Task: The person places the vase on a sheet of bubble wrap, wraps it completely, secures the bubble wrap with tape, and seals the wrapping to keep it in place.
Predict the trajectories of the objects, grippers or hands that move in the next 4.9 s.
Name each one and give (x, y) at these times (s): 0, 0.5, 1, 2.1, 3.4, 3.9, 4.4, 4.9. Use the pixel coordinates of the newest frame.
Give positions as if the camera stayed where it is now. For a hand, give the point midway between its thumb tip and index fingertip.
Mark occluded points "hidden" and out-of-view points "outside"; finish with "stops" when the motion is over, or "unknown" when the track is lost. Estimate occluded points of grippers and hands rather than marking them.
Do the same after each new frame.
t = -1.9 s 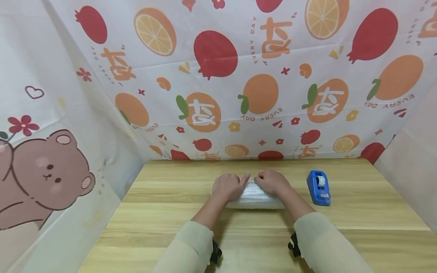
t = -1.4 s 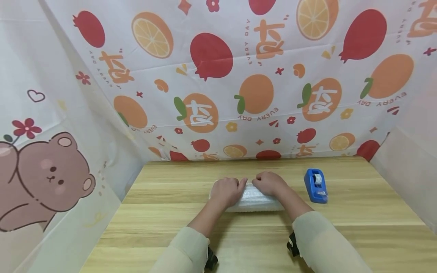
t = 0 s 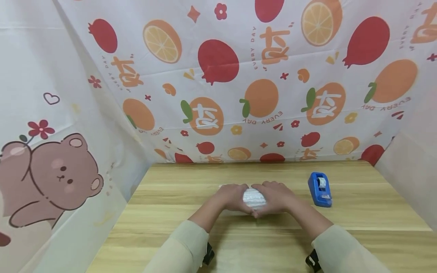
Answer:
left hand: (240, 204) (241, 205) (241, 203) (242, 193) (239, 189) (227, 186) stops

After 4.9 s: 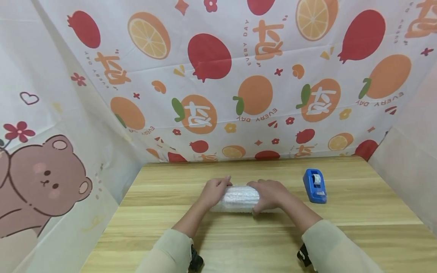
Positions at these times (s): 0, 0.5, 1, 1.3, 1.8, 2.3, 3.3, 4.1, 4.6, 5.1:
left hand: (220, 182) (225, 181) (232, 186) (232, 187) (232, 188) (232, 184) (230, 178) stops

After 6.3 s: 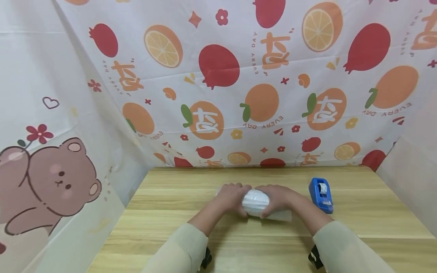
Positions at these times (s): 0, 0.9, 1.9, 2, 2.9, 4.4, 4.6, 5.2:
left hand: (238, 205) (237, 205) (233, 198) (234, 198) (234, 201) (236, 200) (236, 198) (236, 195)
right hand: (246, 205) (247, 200) (247, 200) (247, 200) (248, 195) (246, 200) (245, 197) (244, 187)

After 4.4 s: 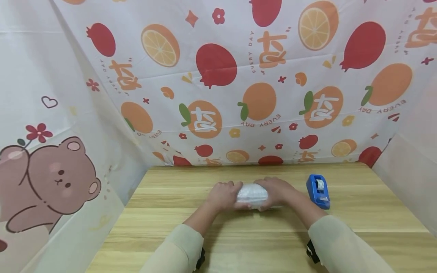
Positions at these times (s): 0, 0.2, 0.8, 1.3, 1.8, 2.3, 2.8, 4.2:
left hand: (234, 198) (234, 196) (234, 193) (235, 194) (234, 194) (234, 192) (241, 196) (245, 199)
right hand: (245, 198) (243, 194) (242, 185) (245, 186) (251, 182) (244, 176) (244, 178) (252, 169)

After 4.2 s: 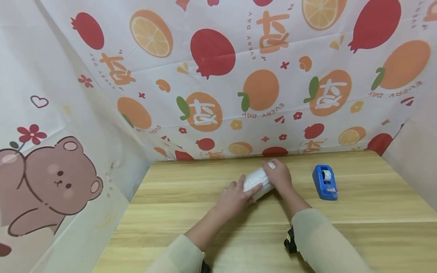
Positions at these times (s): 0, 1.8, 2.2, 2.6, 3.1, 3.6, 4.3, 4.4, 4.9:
strip of clear tape: hidden hidden hidden hidden (333, 188) (313, 182) (268, 176) (266, 175) (270, 173)
left hand: (248, 194) (248, 187) (248, 186) (249, 185) (249, 185) (250, 186) (256, 194) (256, 192) (254, 191)

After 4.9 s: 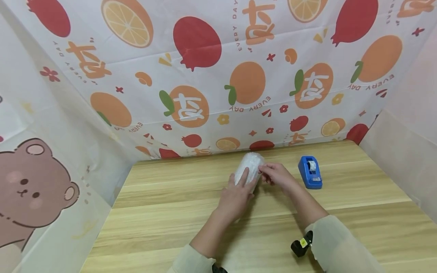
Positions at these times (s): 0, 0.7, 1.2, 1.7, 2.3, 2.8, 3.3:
strip of clear tape: (259, 168) (251, 172) (251, 174) (250, 175) hidden hidden hidden
right hand: (248, 171) (242, 176) (242, 179) (244, 181) (240, 181) (237, 185) unknown

